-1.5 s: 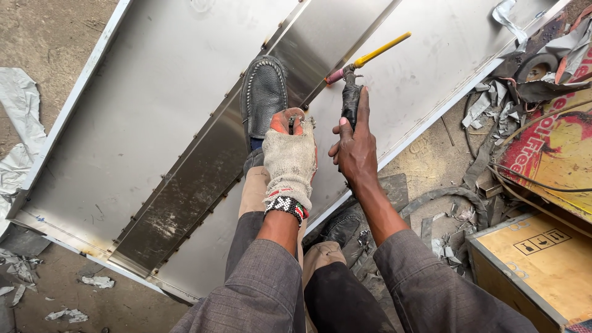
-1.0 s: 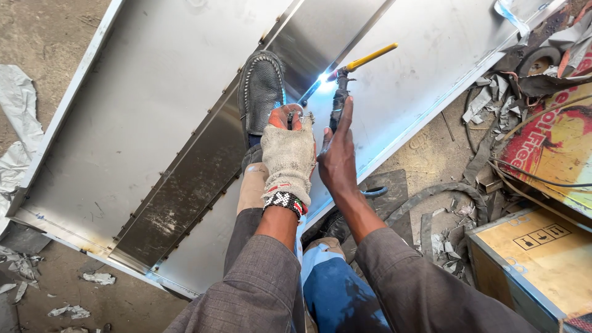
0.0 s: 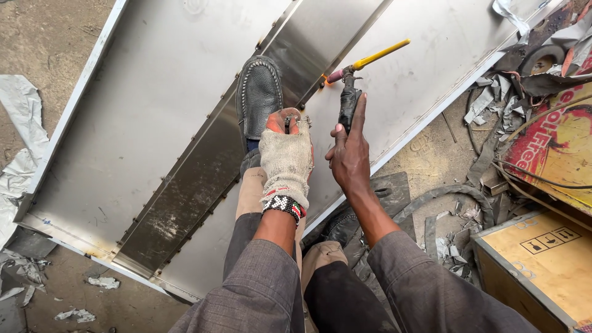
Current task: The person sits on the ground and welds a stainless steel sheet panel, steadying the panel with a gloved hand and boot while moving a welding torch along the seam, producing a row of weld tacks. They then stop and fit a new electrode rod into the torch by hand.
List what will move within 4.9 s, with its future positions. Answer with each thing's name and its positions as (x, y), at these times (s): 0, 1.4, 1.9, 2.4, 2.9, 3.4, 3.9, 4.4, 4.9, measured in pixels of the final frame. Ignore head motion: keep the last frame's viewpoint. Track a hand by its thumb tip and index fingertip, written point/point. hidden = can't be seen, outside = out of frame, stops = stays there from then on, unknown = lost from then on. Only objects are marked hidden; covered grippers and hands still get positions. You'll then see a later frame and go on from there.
welding torch with pink nozzle and yellow cap: (350, 97) (337, 103) (356, 97) (433, 113) (402, 55) (388, 51) (375, 62) (382, 62) (404, 45)
left hand: (295, 118)/(296, 114) (295, 117)/(294, 115) (301, 117)/(298, 118) (335, 122)/(335, 118) (349, 31)/(352, 31) (324, 57)/(323, 54) (327, 56)/(319, 57) (338, 64)/(332, 68) (341, 70)/(336, 73)
right hand: (343, 124)/(366, 96) (330, 136)/(351, 104) (353, 121)/(373, 92) (450, 128)/(453, 94) (390, 86)/(415, 45) (375, 86)/(405, 44) (354, 105)/(390, 65) (363, 99)/(401, 59) (387, 81)/(423, 38)

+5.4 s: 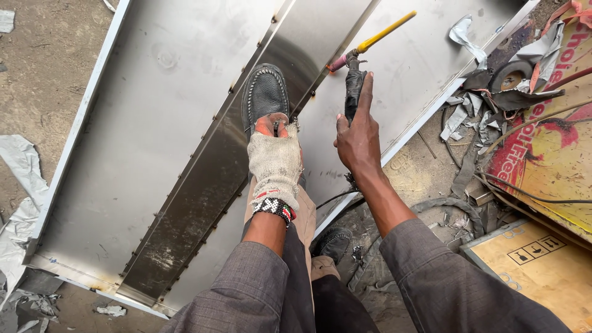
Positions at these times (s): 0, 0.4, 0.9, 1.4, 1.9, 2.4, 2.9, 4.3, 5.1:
welding torch with pink nozzle and yellow cap: (355, 83) (347, 84) (349, 89) (364, 90) (464, 85) outside outside (399, 6) (392, 17)
left hand: (285, 122)/(287, 120) (282, 119)/(277, 119) (289, 117)/(282, 117) (298, 120)/(291, 120) (311, 94)/(308, 95) (401, 63)/(388, 63) outside (352, 21)/(343, 34) (347, 25)/(333, 32)
right hand: (343, 117)/(370, 74) (339, 126)/(361, 84) (331, 123)/(364, 89) (349, 118)/(382, 83) (482, 95)/(469, 68) outside (491, 18)/outside (389, 39)/(413, 12) (384, 51)/(408, 18)

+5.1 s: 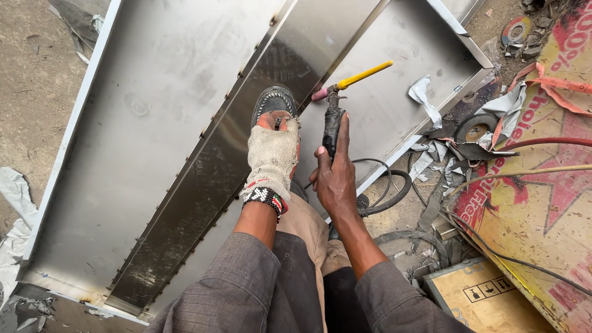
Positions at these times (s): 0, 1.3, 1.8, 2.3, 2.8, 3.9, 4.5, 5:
welding torch with pink nozzle and yellow cap: (333, 117) (357, 104) (337, 114) (329, 118) (332, 120) (363, 85) (350, 94) (360, 91)
left hand: (293, 119)/(285, 117) (297, 118)/(294, 116) (298, 117)/(289, 116) (294, 117)/(285, 116) (301, 120)/(293, 125) (297, 122)/(299, 121) (294, 121)/(291, 122) (298, 124)/(300, 121)
right hand: (324, 148)/(349, 117) (347, 136)/(373, 105) (332, 145)/(352, 113) (318, 152)/(341, 115) (319, 153)/(348, 122) (357, 118)/(381, 85) (337, 128)/(365, 94) (349, 126)/(378, 94)

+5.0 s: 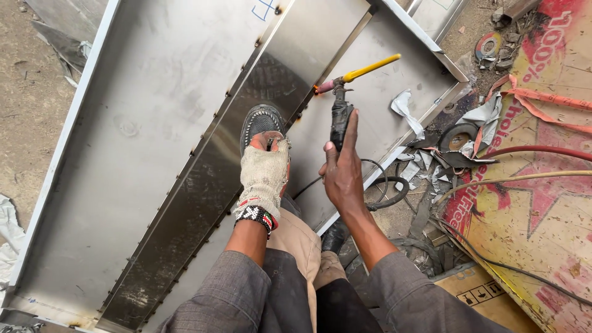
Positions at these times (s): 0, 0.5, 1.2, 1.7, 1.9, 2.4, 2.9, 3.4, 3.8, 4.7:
welding torch with pink nozzle and yellow cap: (340, 109) (342, 111) (336, 112) (342, 114) (348, 111) (397, 168) (469, 295) outside outside (387, 276)
stainless steel panel with center rib: (228, 153) (228, 153) (228, 153) (228, 153) (228, 153) (228, 153) (227, 159) (207, 177) (206, 175) (192, 171)
left hand: (283, 142)/(285, 138) (284, 140)/(282, 140) (284, 142)/(277, 141) (285, 146)/(290, 142) (290, 148)/(293, 142) (271, 178)/(271, 168) (322, 233)/(318, 226) (304, 266)/(297, 250) (300, 256)/(295, 261) (244, 308)/(232, 290)
right hand: (332, 142)/(358, 111) (336, 143)/(357, 113) (329, 148)/(349, 112) (327, 149)/(358, 112) (338, 146)/(368, 105) (392, 190)/(412, 151) (461, 292)/(442, 278) outside outside (361, 291)/(379, 280)

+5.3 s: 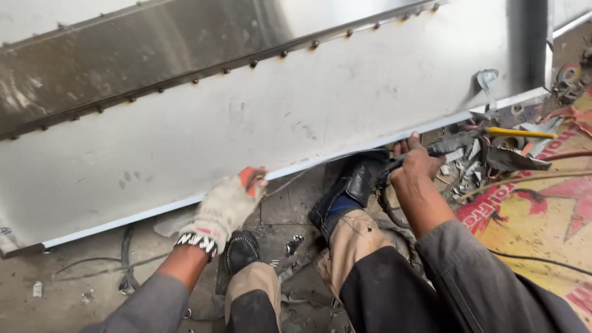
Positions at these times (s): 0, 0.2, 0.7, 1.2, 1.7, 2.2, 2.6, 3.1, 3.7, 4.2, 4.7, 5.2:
welding torch with pink nozzle and yellow cap: (442, 147) (443, 146) (454, 146) (421, 147) (451, 166) outside outside outside outside outside outside outside
stainless steel panel with center rib: (208, 37) (210, 33) (228, 49) (216, 66) (209, 79) stops
left hand: (266, 186)/(264, 181) (242, 183)/(236, 151) (247, 211)/(237, 201) (233, 237)/(225, 235) (263, 189)/(258, 182) outside outside outside outside outside outside outside
right hand: (414, 132)/(440, 152) (421, 126)/(425, 138) (425, 128)/(426, 133) (394, 136)/(407, 145) (420, 154)/(439, 162) outside outside outside outside (447, 1)/outside outside outside

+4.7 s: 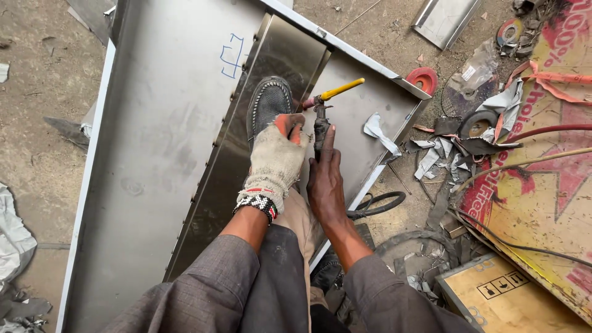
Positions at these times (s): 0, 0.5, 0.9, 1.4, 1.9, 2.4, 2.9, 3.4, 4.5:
welding torch with pink nozzle and yellow cap: (321, 126) (329, 121) (344, 95) (337, 96) (335, 96) (344, 92) (336, 95) (335, 95) (346, 82)
right hand: (314, 162)/(334, 128) (324, 146)/(347, 114) (338, 124)/(361, 92) (326, 126)/(354, 93) (317, 126)/(350, 99) (334, 118)/(365, 86) (324, 125)/(351, 94) (320, 124)/(352, 97) (336, 110)/(365, 80)

